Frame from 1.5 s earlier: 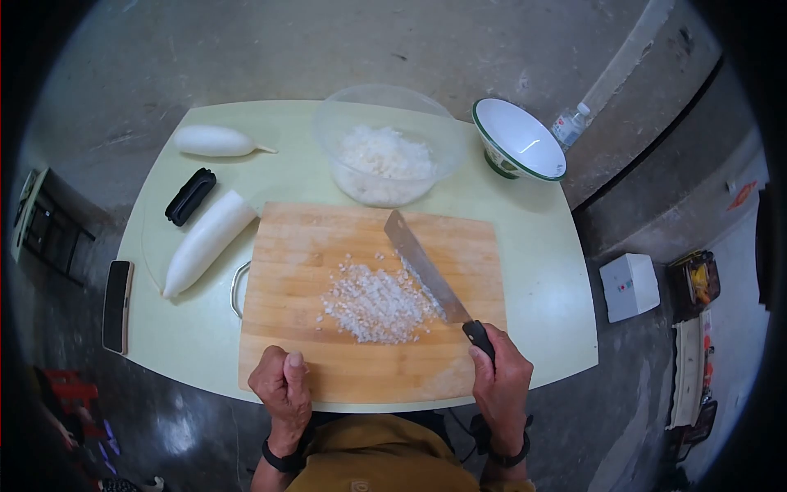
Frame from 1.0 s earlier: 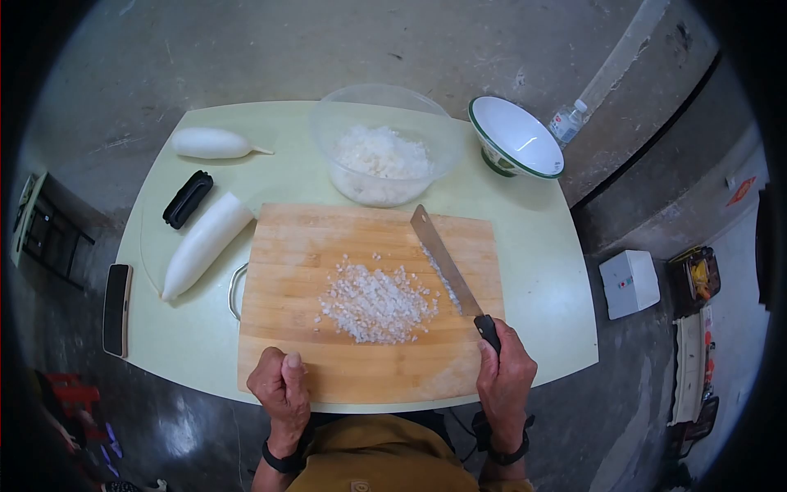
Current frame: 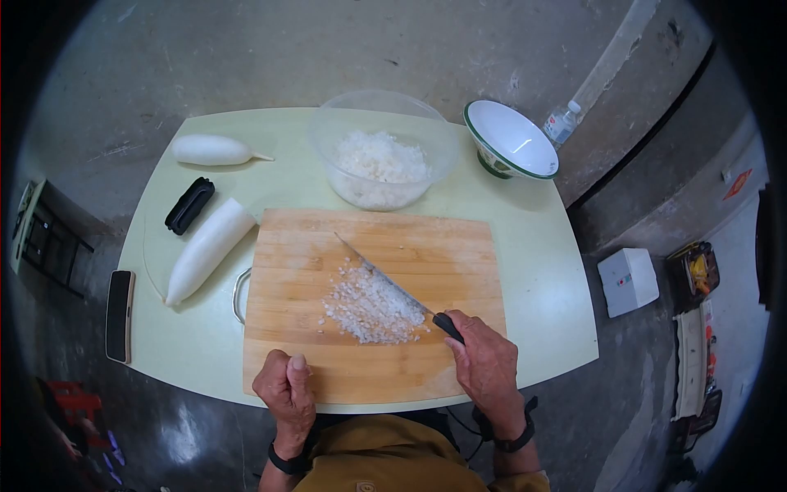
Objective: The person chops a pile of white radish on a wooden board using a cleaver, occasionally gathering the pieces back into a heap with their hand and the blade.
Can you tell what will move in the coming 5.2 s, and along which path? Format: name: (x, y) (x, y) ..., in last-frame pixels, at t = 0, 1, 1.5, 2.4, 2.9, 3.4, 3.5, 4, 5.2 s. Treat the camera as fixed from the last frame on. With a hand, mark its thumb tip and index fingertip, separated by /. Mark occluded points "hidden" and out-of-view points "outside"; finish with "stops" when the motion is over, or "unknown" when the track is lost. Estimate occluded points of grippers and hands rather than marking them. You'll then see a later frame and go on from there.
cleaver with black handle: (400, 293) (390, 306) (401, 299) (396, 301) (439, 261) (403, 291) (407, 301) (409, 318) (400, 302)
right hand: (451, 340)/(453, 314) (441, 368)/(445, 341) (447, 362)/(452, 335) (444, 364)/(449, 337) (484, 318)/(488, 294) (463, 327)/(460, 302) (465, 335)/(461, 309) (464, 362)/(467, 335) (451, 361)/(455, 335)

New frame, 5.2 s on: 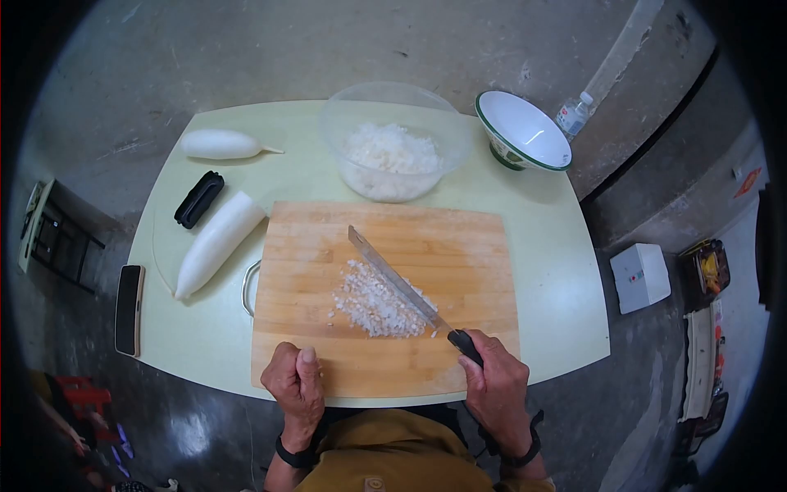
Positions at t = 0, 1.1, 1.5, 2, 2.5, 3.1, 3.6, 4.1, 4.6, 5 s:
cleaver with black handle: (411, 295) (406, 292) (411, 282) (419, 285) (421, 300) (419, 295) (367, 351) (371, 348) (369, 386) (396, 337)
left hand: (302, 347)/(306, 368) (305, 346)/(309, 368) (305, 346)/(308, 368) (305, 346)/(307, 368) (304, 345)/(304, 370) (299, 347)/(305, 369) (229, 358)/(251, 362) (224, 358)/(245, 362) (223, 358)/(245, 363) (234, 354)/(256, 361)
right hand: (461, 356)/(466, 330) (456, 353)/(459, 325) (458, 349)/(464, 323) (467, 352)/(472, 326) (467, 362)/(472, 338) (462, 358)/(468, 333) (428, 393)/(426, 365) (433, 387)/(429, 362) (437, 415)/(433, 385) (453, 381)/(452, 356)

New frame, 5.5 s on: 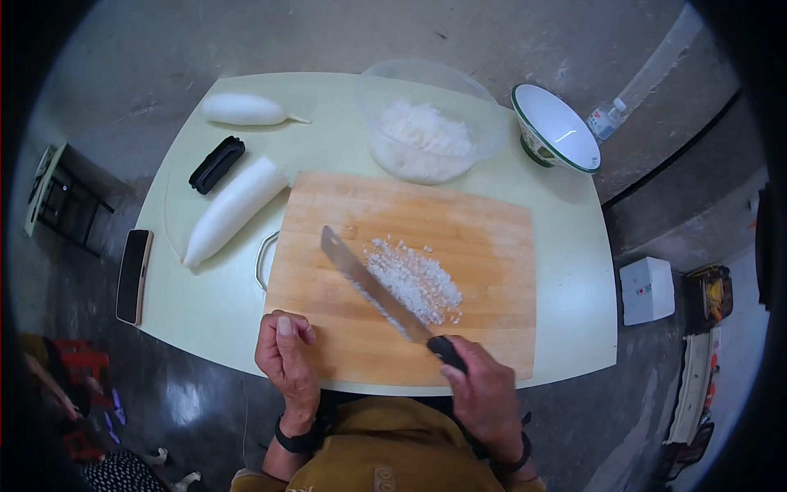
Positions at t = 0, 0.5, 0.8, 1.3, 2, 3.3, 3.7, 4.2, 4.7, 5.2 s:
cleaver with black handle: (391, 305) (438, 279) (436, 277) (440, 274) (440, 272) (431, 280) (424, 287) (440, 280) stops
left hand: (279, 318)/(301, 332) (285, 317)/(304, 332) (293, 318)/(310, 334) (312, 320)/(328, 335) stops
right hand: (445, 367)/(449, 335) (474, 353)/(480, 325) (475, 349)/(484, 321) (480, 346)/(488, 319) (483, 346)/(491, 318) (474, 353)/(480, 325) (469, 355)/(475, 327) (480, 350)/(487, 324) stops

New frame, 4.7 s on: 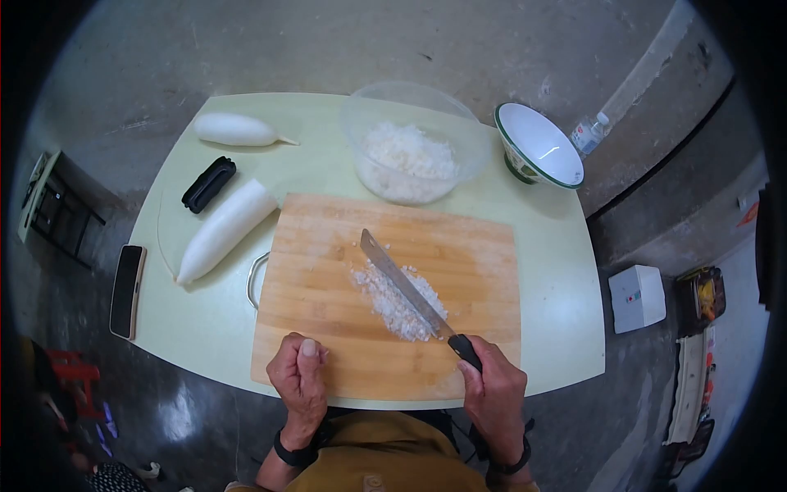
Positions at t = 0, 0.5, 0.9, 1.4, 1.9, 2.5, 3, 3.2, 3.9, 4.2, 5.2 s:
cleaver with black handle: (418, 299) (423, 297) (431, 289) (429, 288) (430, 287) (434, 287) stops

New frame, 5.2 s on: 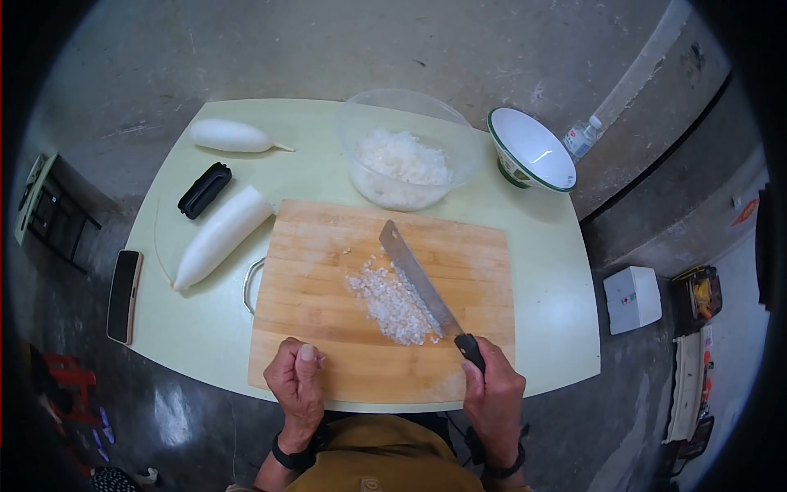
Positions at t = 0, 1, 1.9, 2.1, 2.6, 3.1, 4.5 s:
left hand: (304, 346)/(314, 360) (306, 346)/(314, 360) (309, 346)/(316, 361) (309, 345)/(316, 361) (308, 346)/(315, 361) (309, 345)/(316, 361) (292, 340)/(288, 333)

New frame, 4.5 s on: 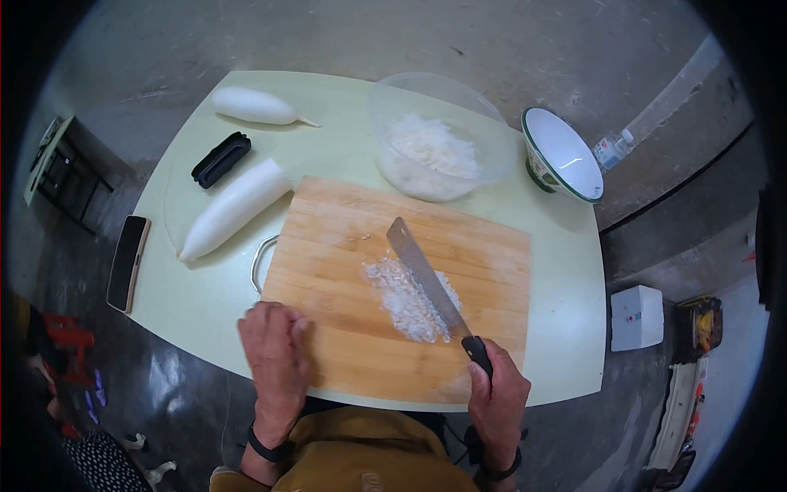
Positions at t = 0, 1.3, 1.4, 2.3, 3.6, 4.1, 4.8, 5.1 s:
cleaver with black handle: (437, 295) (428, 297) (433, 296) (435, 304) (446, 303) (446, 296) (478, 280) (472, 273)
left hand: (299, 326)/(296, 318) (380, 382)/(378, 376) (389, 443)/(392, 437) (386, 402)/(397, 390) (382, 407)/(386, 390) (378, 440)/(388, 434) (370, 336)/(374, 319) (368, 334)/(366, 324)
right hand: (473, 364)/(483, 338) (463, 364)/(473, 337) (465, 365)/(476, 339) (468, 367)/(479, 343) (481, 368)/(489, 345) (480, 363)/(489, 339) (502, 348)/(513, 323) (497, 337)/(508, 312)

